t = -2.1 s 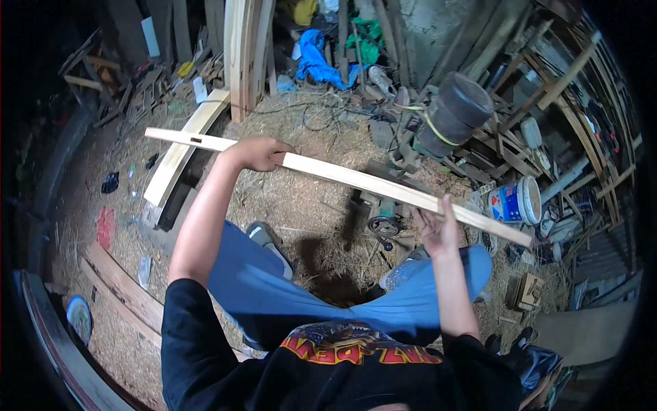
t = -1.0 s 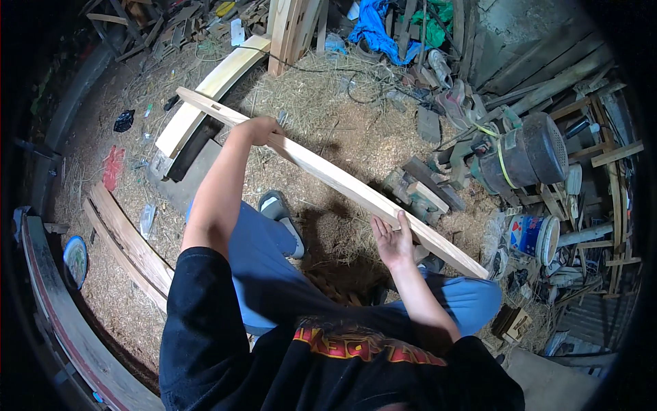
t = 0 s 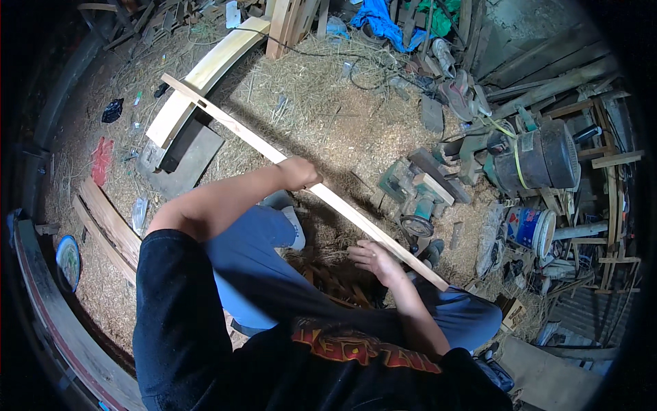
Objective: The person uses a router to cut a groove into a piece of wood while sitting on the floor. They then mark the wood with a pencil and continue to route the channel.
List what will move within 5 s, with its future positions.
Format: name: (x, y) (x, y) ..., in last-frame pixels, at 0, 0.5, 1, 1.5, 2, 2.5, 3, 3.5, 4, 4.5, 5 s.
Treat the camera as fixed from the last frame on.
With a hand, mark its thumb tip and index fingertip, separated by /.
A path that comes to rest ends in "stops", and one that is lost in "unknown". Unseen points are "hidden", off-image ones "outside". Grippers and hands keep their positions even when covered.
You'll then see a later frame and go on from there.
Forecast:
long pale wooden beam with mortise slots: (308, 182) (291, 189) (286, 173) (278, 165) (284, 170) (298, 164) (301, 159) (307, 150) (318, 124) (319, 128) (298, 127)
left hand: (304, 183)/(307, 182) (284, 189)/(292, 188) (280, 178)/(290, 175) (270, 168)/(284, 161) (313, 208)/(321, 197) (310, 184)/(316, 174) (323, 169)/(322, 166) (323, 163)/(335, 155) (336, 140)/(341, 130) (335, 149)/(340, 134) (314, 130)/(296, 106)
right hand: (367, 243)/(358, 242) (369, 252)/(367, 250) (384, 269)/(393, 259) (389, 262)/(396, 260) (374, 255)/(383, 247) (406, 248)/(422, 242) (407, 238)/(419, 232) (411, 234)/(426, 225) (415, 250)/(419, 245) (421, 206)/(434, 185) (396, 195)/(403, 183)

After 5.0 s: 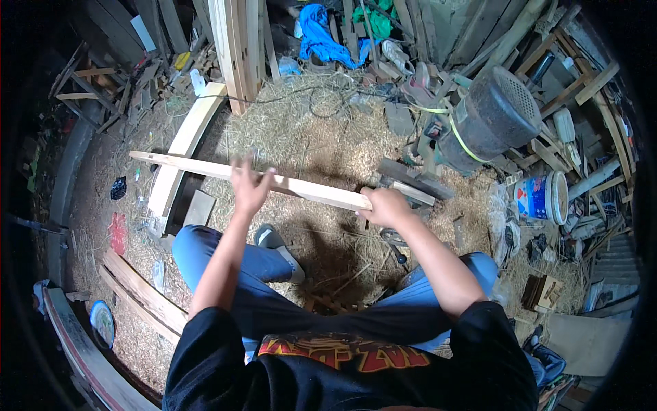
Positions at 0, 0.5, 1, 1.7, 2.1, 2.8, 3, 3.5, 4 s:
long pale wooden beam with mortise slots: (251, 179) (250, 186) (265, 157) (260, 139) (262, 138) (275, 143) (279, 141) (281, 138) (267, 142)
left hand: (270, 176)/(249, 160) (262, 175)/(264, 179) (280, 154)/(279, 158) (296, 151)/(275, 127) (314, 165)/(321, 149) (321, 165)/(323, 158) (323, 163)/(328, 155) (325, 157)/(331, 151) (321, 165)/(332, 162)
right hand: (360, 214)/(366, 200) (355, 230)/(360, 211) (361, 214)/(370, 201) (357, 188)/(366, 177) (358, 182)/(366, 171) (378, 201)/(382, 188) (386, 212)/(392, 206) (399, 214)/(411, 199) (385, 207)/(392, 183)

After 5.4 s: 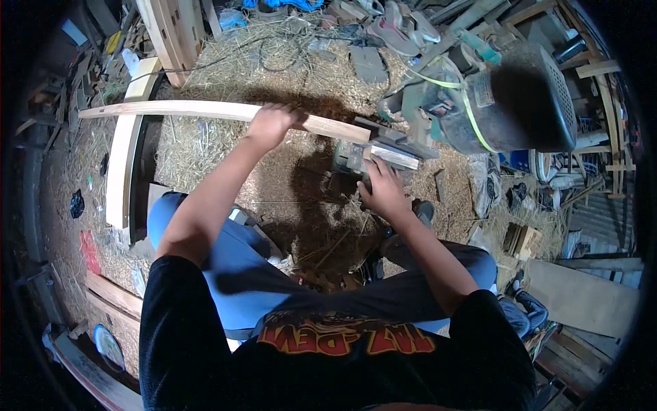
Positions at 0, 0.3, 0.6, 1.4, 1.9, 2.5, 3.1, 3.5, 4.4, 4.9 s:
long pale wooden beam with mortise slots: (226, 110) (227, 108) (236, 109) (242, 112) (246, 114) (252, 115) (262, 115) (264, 116) (266, 116) (260, 116)
left hand: (293, 120)/(301, 114) (294, 118)/(301, 113) (298, 126)/(306, 121) (293, 132)/(292, 119) (281, 125)/(278, 118) (281, 127)/(280, 114) (284, 128)/(281, 117) (297, 131)/(294, 120) (289, 129)/(288, 107) (288, 131)/(271, 105)
right hand: (363, 184)/(368, 160) (364, 185)/(368, 165) (383, 178)/(393, 164) (393, 183)/(402, 171) (387, 188)/(393, 174) (384, 189)/(391, 176) (383, 194)/(392, 178) (381, 198)/(389, 180) (381, 194)/(392, 181) (373, 198)/(377, 209)

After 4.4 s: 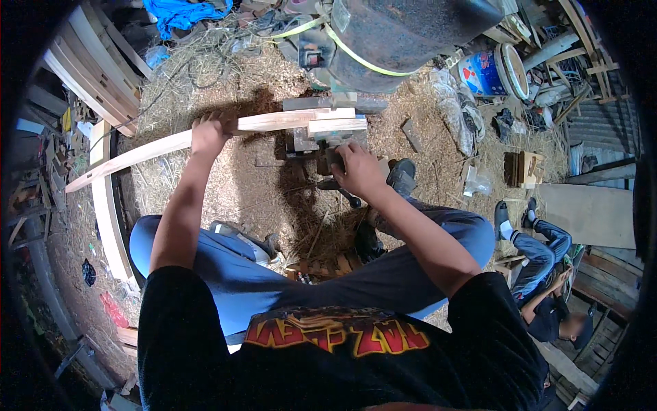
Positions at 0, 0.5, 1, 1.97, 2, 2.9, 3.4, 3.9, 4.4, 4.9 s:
left hand: (230, 137)/(221, 118) (231, 139)/(206, 122) stops
right hand: (335, 166)/(343, 148) (328, 173)/(343, 181) (327, 171)/(353, 180) (331, 164)/(354, 178) (331, 167)/(353, 181) (349, 175)/(364, 183) (329, 215)/(343, 217) (325, 216)/(340, 216) (331, 207)/(359, 209) (339, 200)/(367, 205)

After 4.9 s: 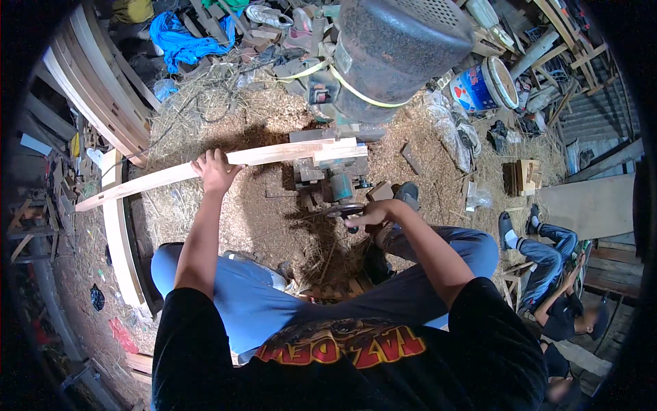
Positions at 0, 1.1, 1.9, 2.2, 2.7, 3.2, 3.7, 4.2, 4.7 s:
left hand: (240, 167)/(219, 154) (240, 167)/(219, 153) (277, 175)/(260, 148) (284, 198)/(281, 168) (269, 190)/(256, 154) (260, 191)/(248, 155) (246, 182)/(235, 151) (230, 166)/(227, 151) (234, 164)/(234, 150)
right hand: (347, 225)/(373, 228) (363, 220)/(366, 208) (369, 167)/(372, 166) (367, 166)/(376, 159) (360, 171)/(350, 162) (361, 173)/(350, 163) (358, 168)/(351, 153) (360, 159)/(348, 150) (358, 159)/(346, 147)

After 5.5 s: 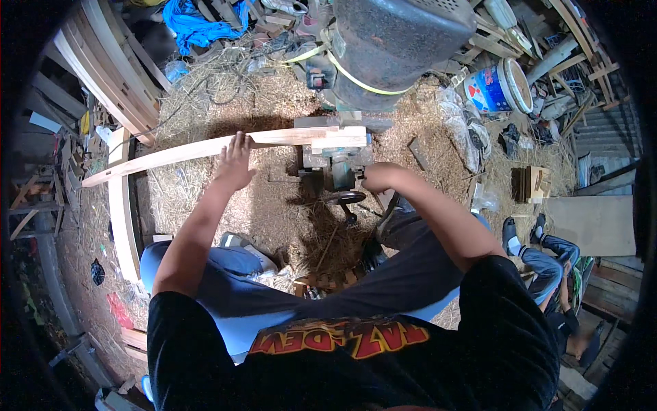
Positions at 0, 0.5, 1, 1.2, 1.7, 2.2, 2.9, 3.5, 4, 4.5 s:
left hand: (253, 171)/(247, 138) (292, 227)/(294, 200) (294, 233)/(296, 202) (295, 224)/(299, 196) (291, 235)/(296, 214) (317, 214)/(314, 201) (322, 210)/(312, 205) (328, 200)/(318, 198) (329, 179)/(335, 183) (304, 177)/(314, 180)
right hand: (368, 184)/(375, 187) (362, 199)/(365, 196) (358, 194)/(360, 186) (353, 195)/(355, 186) (355, 196)/(360, 188) (355, 198)/(357, 190) (363, 201)/(363, 192) (365, 205)/(366, 196) (380, 171)/(379, 166) (362, 179)/(366, 173)

